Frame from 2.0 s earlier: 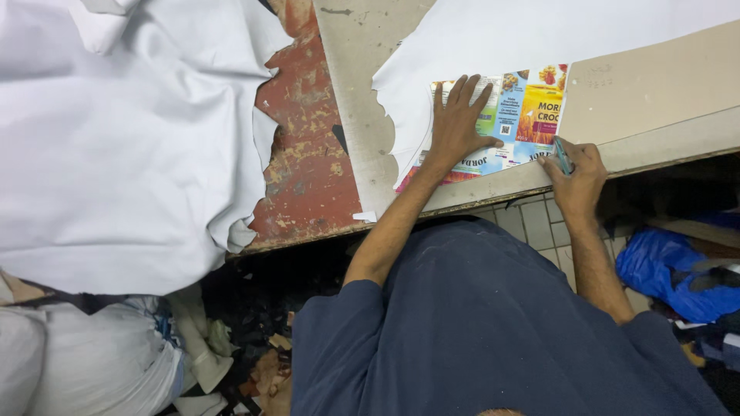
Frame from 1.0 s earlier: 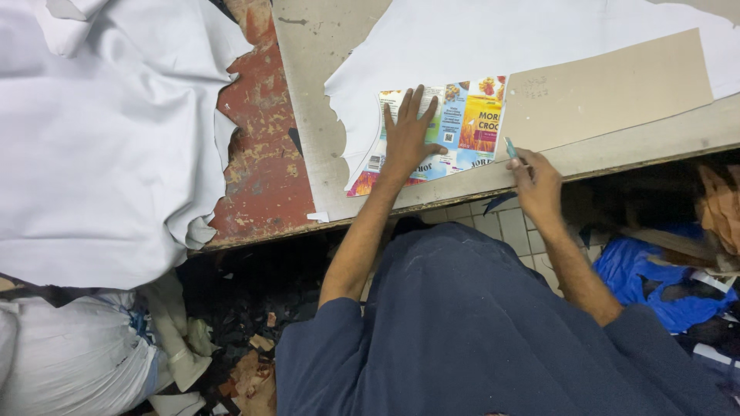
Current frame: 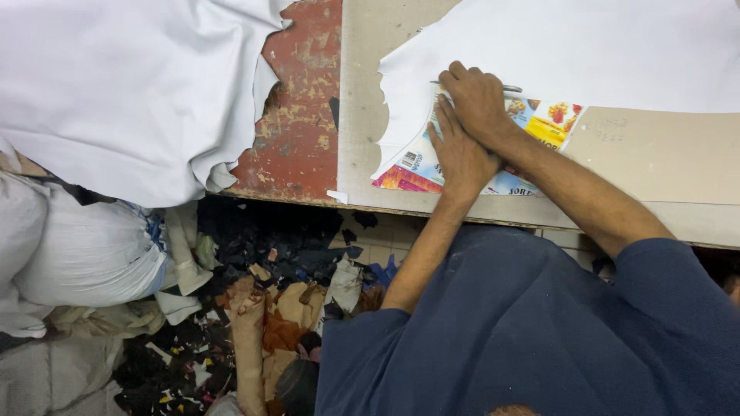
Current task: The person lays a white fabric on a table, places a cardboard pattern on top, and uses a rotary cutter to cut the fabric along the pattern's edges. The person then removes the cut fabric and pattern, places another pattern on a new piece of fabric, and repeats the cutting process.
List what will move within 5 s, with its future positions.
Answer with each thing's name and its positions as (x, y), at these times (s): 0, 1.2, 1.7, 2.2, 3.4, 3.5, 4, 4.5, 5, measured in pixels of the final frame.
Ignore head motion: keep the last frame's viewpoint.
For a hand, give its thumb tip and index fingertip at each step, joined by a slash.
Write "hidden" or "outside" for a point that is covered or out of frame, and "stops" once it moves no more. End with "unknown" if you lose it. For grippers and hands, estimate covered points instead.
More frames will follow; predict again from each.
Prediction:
teal-handled cutter: (480, 86) (654, 110) outside outside outside outside outside outside outside
long plain cardboard pattern: (657, 156) (657, 156) (657, 156) (657, 156) (657, 156) (657, 156) outside (475, 136) (441, 34)
colourful cereal-box pattern: (491, 148) (491, 148) (491, 148) (491, 148) (491, 148) (491, 148) (491, 148) (523, 141) (518, 10)
long white fabric panel: hidden hidden hidden hidden hidden hidden (685, 157) (685, 157) (608, 153)
left hand: (501, 144)/(462, 100) (585, 185)/(602, 123) (578, 182)/(594, 122) (713, 187)/outside (678, 186)/(737, 114) (629, 180)/(677, 100) (653, 187)/(652, 173) (463, 157)/(409, 113) (432, 53)/(416, 41)
right hand: (445, 96)/(445, 85) (604, 118)/(600, 105) outside outside outside outside outside outside outside

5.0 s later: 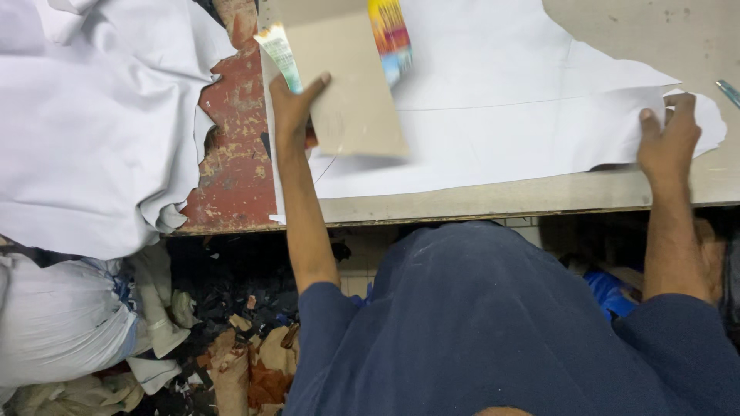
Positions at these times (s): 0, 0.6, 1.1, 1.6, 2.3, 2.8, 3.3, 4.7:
long plain cardboard pattern: (345, 69) (348, 38) (332, 19) (343, 29) outside outside hidden outside
colourful cereal-box pattern: (387, 40) (345, 106) outside outside outside outside hidden outside
flat white fabric piece: (486, 58) (486, 58) (486, 58) (486, 58) (486, 58) (486, 58) (471, 38) outside
long white fabric panel: (497, 144) (537, 147) (507, 162) outside outside stops
small white fabric scrap: (708, 121) (708, 121) (708, 121) (708, 121) (708, 121) (708, 121) (671, 81) hidden
left hand: (331, 83)/(320, 76) (345, 47)/(333, 42) (340, 50)/(320, 46) (350, 54)/(324, 52) (670, 14)/(642, 7) (684, 121)/(684, 79) (607, 85)/(606, 68) outside
right hand: (648, 119)/(659, 111) (596, 161)/(611, 129) (567, 172)/(593, 169) outside outside outside outside (676, 163)/(676, 149)

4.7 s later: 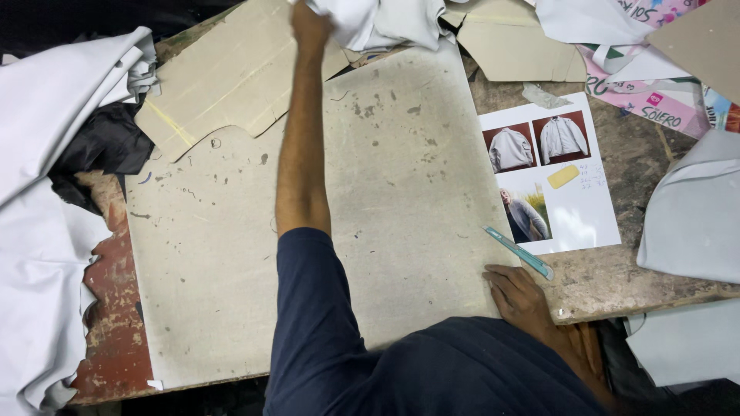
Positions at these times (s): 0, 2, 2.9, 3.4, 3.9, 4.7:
flat white fabric piece: (347, 21) outside outside outside hidden hidden
pink Solero cardboard pattern: (653, 98) outside (559, 40) (559, 40) (559, 40) hidden
large crumpled white fabric: (410, 21) (410, 21) outside outside (273, 197) (284, 283)
left hand: (370, 34)/outside outside unknown
right hand: (493, 285)/(487, 274) (484, 289)/(481, 277) (482, 291)/(480, 279) (486, 286)/(482, 273) (492, 270)/(488, 262) (344, 346)/(348, 313)

